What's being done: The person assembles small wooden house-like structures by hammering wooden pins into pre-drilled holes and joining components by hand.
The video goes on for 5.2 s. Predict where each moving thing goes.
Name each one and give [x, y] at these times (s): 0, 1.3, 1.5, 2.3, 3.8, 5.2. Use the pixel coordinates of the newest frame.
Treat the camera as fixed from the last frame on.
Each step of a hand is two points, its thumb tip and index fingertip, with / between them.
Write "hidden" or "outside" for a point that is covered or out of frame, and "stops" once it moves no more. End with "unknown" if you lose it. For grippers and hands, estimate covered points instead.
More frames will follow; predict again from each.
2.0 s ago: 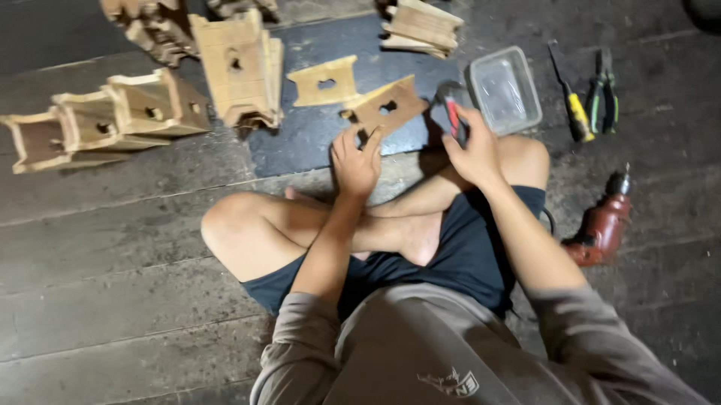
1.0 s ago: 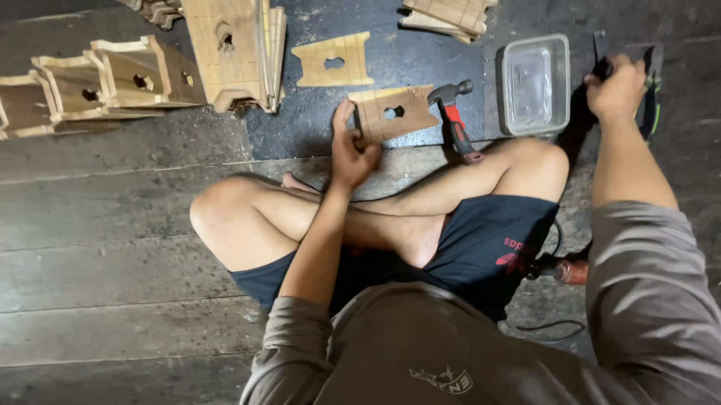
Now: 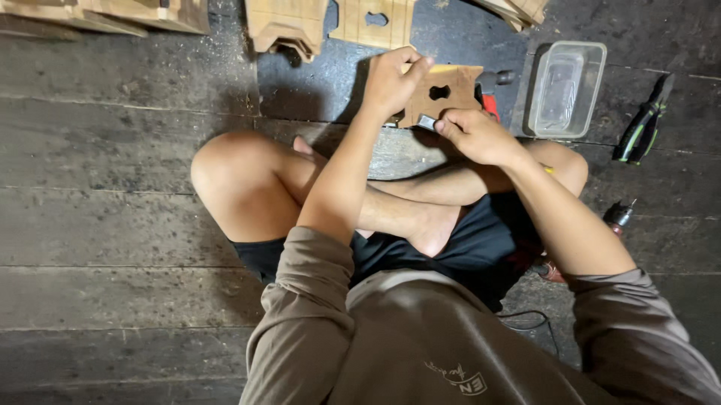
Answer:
yellow-handled chisel: [487, 144] [488, 134] [501, 133] [482, 133] [513, 91] [512, 51]
right hand: [437, 124]/[449, 138] [442, 121]/[464, 139] [441, 119]/[462, 137] [432, 123]/[459, 143] [434, 116]/[462, 123] [438, 110]/[465, 104]

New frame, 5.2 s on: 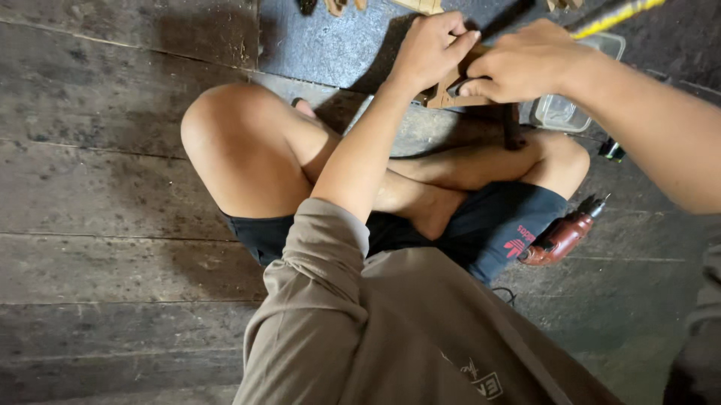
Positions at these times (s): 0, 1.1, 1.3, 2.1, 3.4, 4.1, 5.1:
red and black claw hammer: [510, 121] [510, 121] [510, 121] [510, 121] [550, 80] [524, 65] [520, 95]
yellow-handled chisel: [567, 37] [543, 39] [552, 43] [577, 54] [592, 203] stops
partly assembled wooden structure: [460, 79] [457, 85] [462, 80] [467, 79] [477, 56] [474, 63] [474, 84]
left hand: [474, 32]/[451, 45] [481, 33]/[474, 35] [484, 30]/[477, 29] [479, 41]/[452, 50] [448, 98]/[463, 0] [434, 88]/outside [440, 100]/[469, 24]
right hand: [464, 89]/[490, 86] [474, 86]/[494, 79] [492, 83]/[499, 81] [480, 90]/[497, 91] [501, 112]/[524, 75] [511, 72]/[501, 73] [501, 88]/[482, 90]

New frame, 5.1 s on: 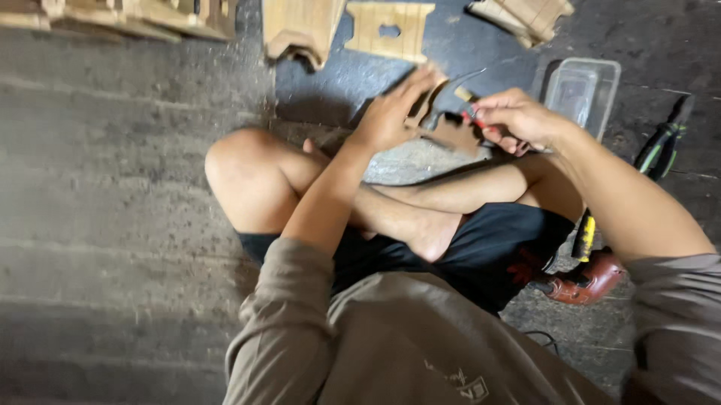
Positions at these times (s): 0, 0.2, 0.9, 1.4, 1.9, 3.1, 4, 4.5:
red and black claw hammer: [473, 119] [478, 100] [493, 106] [518, 139] [506, 156] [555, 104] [499, 136] [547, 130]
partly assembled wooden structure: [453, 118] [453, 114] [454, 116] [459, 99] [457, 91] stops
left hand: [427, 134]/[437, 70] [413, 127]/[438, 68] [419, 132]/[434, 71] [431, 128]/[422, 69] [427, 126]/[439, 76] stops
right hand: [478, 119]/[463, 123] [493, 109]/[480, 112] [499, 115]/[499, 118] [508, 164]/[516, 125] [500, 184]/[510, 156] [554, 124]/[563, 102] [500, 158]/[505, 135] [540, 154]/[556, 128]

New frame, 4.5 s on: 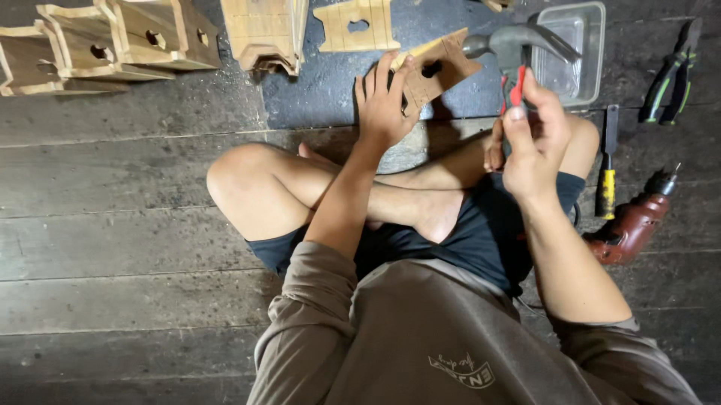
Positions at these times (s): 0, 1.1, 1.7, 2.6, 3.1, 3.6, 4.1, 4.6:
red and black claw hammer: [516, 84] [475, 113] [455, 120] [574, 212] [571, 222] stops
partly assembled wooden structure: [433, 69] [430, 67] [428, 66] [422, 74] stops
left hand: [416, 108]/[409, 61] [416, 101]/[407, 55] [414, 100]/[405, 57] [389, 115]/[400, 105] [411, 107]/[390, 75] [401, 101]/[382, 74] [415, 113]/[390, 67] [413, 114]/[391, 69]
right hand: [512, 109]/[523, 79] [470, 138]/[474, 120] [453, 138]/[457, 113] [558, 226]/[579, 212] [539, 70]/[552, 58] [566, 57]/[573, 53] [484, 76]/[485, 80] [451, 91]/[451, 94]

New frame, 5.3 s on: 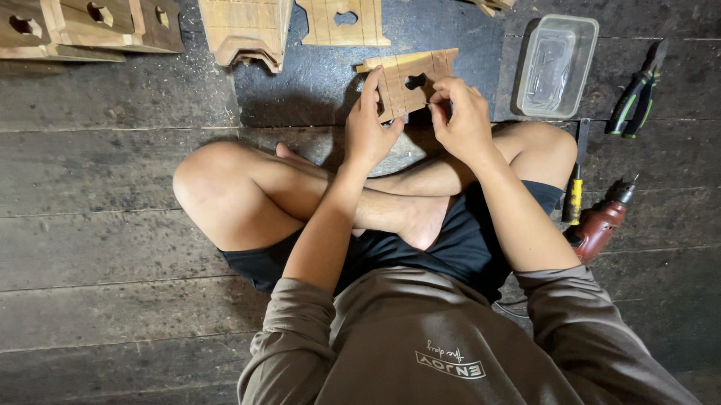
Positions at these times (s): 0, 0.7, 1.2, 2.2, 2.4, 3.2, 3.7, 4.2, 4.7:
red and black claw hammer: [543, 229] [543, 229] [543, 229] [534, 181] [492, 156] [496, 141] [457, 134] [447, 142] [456, 147]
left hand: [400, 120]/[378, 69] [397, 120]/[381, 69] [410, 123]/[386, 75] [417, 107]/[418, 105] [415, 108]/[412, 106] [412, 109]/[410, 83] [408, 112]/[402, 93] [407, 108]/[400, 92] [399, 106]/[398, 86]
right hand: [436, 107]/[436, 88] [433, 110]/[424, 102] [476, 127]/[485, 105] [514, 208]/[539, 172] [479, 181]/[499, 148] [481, 171]/[502, 144] [447, 159]/[463, 133] [437, 161]/[448, 136] [447, 168]/[463, 143]

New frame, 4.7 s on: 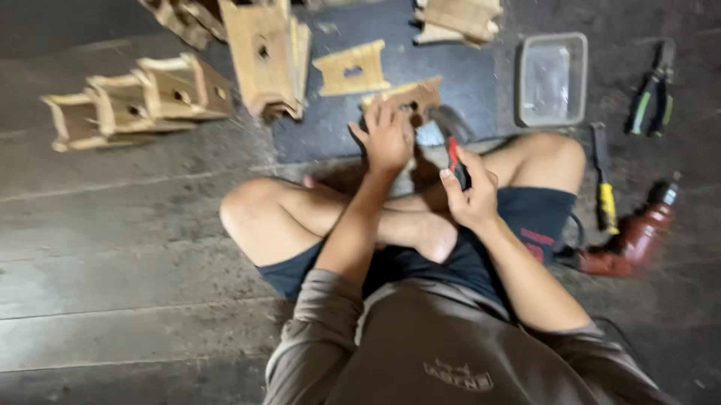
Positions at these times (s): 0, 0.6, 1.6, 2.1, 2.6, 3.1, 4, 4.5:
red and black claw hammer: [453, 152] [469, 81] [481, 85] stops
partly assembled wooden structure: [407, 107] [411, 120] [415, 121] [405, 115] [406, 126] [405, 113] stops
light wooden panel with keyhole: [353, 71] [353, 71] [358, 74] [426, 122] [413, 118] [406, 102] stops
left hand: [407, 127]/[403, 110] [397, 135]/[375, 102] [372, 97]/[341, 53] [429, 130]/[416, 120] [394, 142]/[384, 124] [391, 136]/[374, 129] [415, 133]/[420, 90] [418, 130]/[420, 87]
right hand: [446, 171]/[457, 147] [476, 111]/[473, 81] [424, 157]/[451, 101] [417, 161]/[443, 98] [417, 155]/[406, 100] [530, 90]/[535, 81] [468, 102]/[456, 106] [446, 112]/[432, 103]

